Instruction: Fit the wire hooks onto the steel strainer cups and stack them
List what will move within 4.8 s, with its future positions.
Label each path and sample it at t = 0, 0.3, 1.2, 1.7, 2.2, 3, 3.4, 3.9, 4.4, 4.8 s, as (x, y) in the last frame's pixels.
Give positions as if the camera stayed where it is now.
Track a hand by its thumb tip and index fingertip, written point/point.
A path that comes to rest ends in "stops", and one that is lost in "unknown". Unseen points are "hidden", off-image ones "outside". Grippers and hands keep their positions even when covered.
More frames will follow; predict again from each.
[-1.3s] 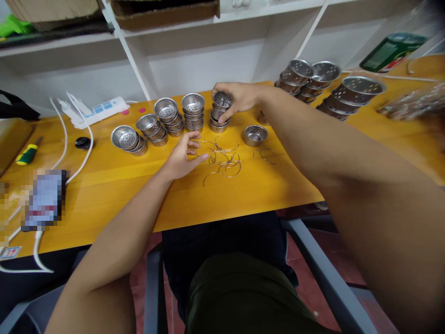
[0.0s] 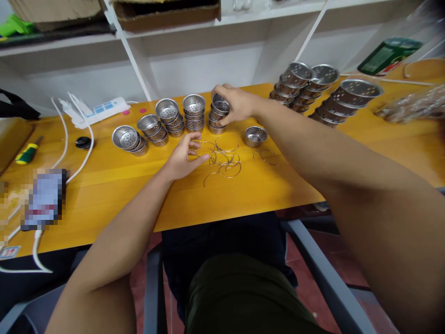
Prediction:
right hand: (216, 130)/(208, 101) (217, 127)/(208, 100) (211, 123)/(207, 101) (214, 130)/(208, 99) (212, 130)/(211, 100) (211, 129)/(211, 100) (212, 128)/(212, 101) (216, 132)/(214, 104) (218, 129)/(215, 103) (204, 128)/(206, 99)

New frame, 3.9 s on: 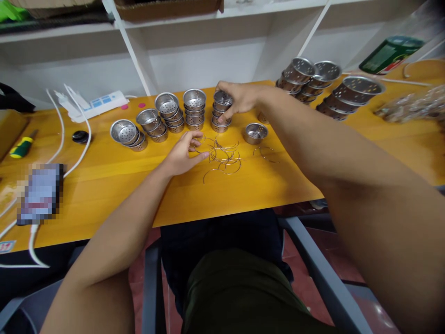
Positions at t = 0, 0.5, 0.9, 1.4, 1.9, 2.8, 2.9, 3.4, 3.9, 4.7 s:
steel strainer cup: (255, 134) (255, 134) (255, 134) (255, 134) (248, 126) (195, 140) (194, 139) (199, 143) (206, 150) (195, 139)
curved wire hook: hidden hidden hidden hidden hidden hidden (216, 139) (214, 129) (208, 131) (207, 128)
left hand: (207, 156)/(203, 137) (207, 156)/(203, 138) (206, 156)/(203, 139) (205, 156)/(202, 138) (206, 156)/(201, 133) (207, 152)/(193, 125) (207, 152)/(192, 125) (211, 159)/(201, 132) (214, 167)/(211, 144) (208, 153)/(195, 129)
right hand: (215, 128)/(214, 100) (218, 126)/(215, 99) (204, 124)/(206, 95) (218, 115)/(215, 73) (243, 142)/(241, 123) (222, 143)/(217, 146) (221, 141)/(219, 143) (206, 123)/(214, 122) (202, 129)/(206, 127) (200, 129)/(205, 132)

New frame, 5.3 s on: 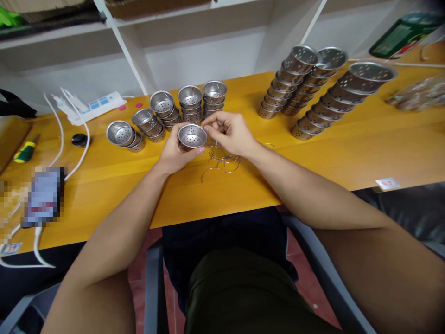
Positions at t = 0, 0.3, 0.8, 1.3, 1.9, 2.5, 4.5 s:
steel strainer cup: (192, 137) (195, 140) (197, 141) (193, 140) (192, 140) (188, 136) (115, 127)
curved wire hook: (203, 127) (203, 129) (202, 134) (200, 137) (199, 140) (196, 137) hidden
left hand: (204, 154)/(191, 128) (206, 154)/(196, 129) (213, 158)/(199, 132) (204, 149)/(196, 134) (206, 152)/(197, 134) (202, 149)/(188, 125) (143, 145)/(104, 113)
right hand: (199, 130)/(203, 129) (200, 129)/(202, 130) (201, 136)/(199, 133) (199, 141)/(204, 136) (197, 148)/(203, 140) (197, 146)/(195, 139) (206, 132)/(204, 121)

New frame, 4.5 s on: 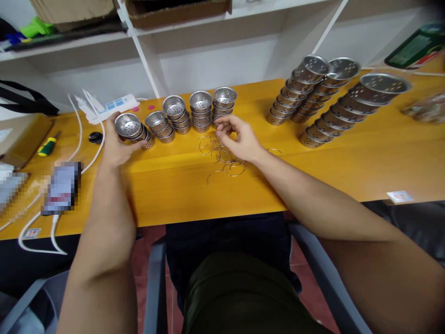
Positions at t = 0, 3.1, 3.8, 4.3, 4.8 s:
tall stack of steel strainer cups: (296, 89) (289, 88) (280, 87) (274, 90) (236, 116)
right hand: (214, 135)/(213, 125) (286, 68)/(291, 76) (270, 76)/(289, 72) (269, 84)/(292, 83) (229, 128)/(228, 91)

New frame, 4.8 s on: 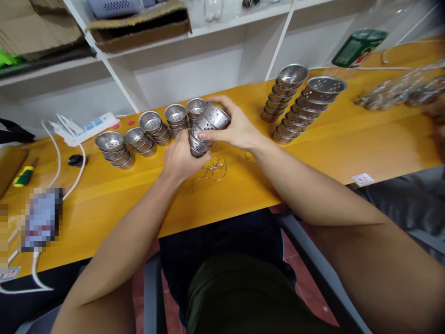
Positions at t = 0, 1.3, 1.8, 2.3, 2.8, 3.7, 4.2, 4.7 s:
tall stack of steel strainer cups: (208, 128) (236, 110) stops
steel strainer cup: hidden (186, 149) (193, 152) (195, 153) (203, 146) (244, 118) (240, 133) (241, 136)
steel strainer cup: hidden hidden hidden hidden (193, 154) (211, 144) stops
steel strainer cup: hidden hidden hidden hidden (187, 159) (174, 151) (172, 158) (175, 160)
left hand: (205, 153)/(193, 136) (196, 168)/(180, 136) (203, 173)/(190, 157) (203, 177)/(190, 153) (199, 177)/(186, 145) (189, 159)/(175, 142) (184, 171)/(175, 151) (185, 175)/(180, 152)
right hand: (202, 141)/(199, 105) (194, 135)/(196, 113) (180, 161)/(183, 149) (183, 173)/(182, 148) (189, 167)/(186, 137) (230, 130)/(235, 115) (233, 147)/(229, 127) (219, 155)/(218, 161)

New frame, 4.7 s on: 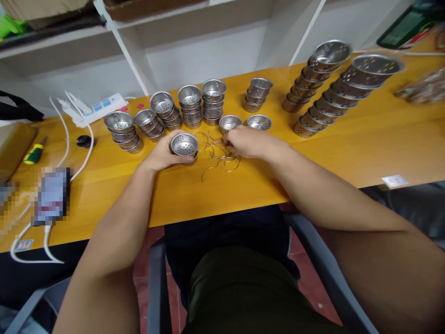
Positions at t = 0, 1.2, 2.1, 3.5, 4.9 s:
steel strainer cup: (184, 146) (183, 135) (183, 134) (195, 136) (196, 138)
curved wire hook: hidden (227, 145) (223, 142) (206, 124) (205, 128)
left hand: (194, 162)/(189, 138) (199, 148)/(181, 120) (197, 149)/(181, 119) (212, 159)/(191, 120) (216, 160)/(193, 126)
right hand: (231, 144)/(229, 151) (237, 149)/(234, 152) (228, 147)/(229, 148) (198, 131)/(199, 126) (201, 132)/(197, 126)

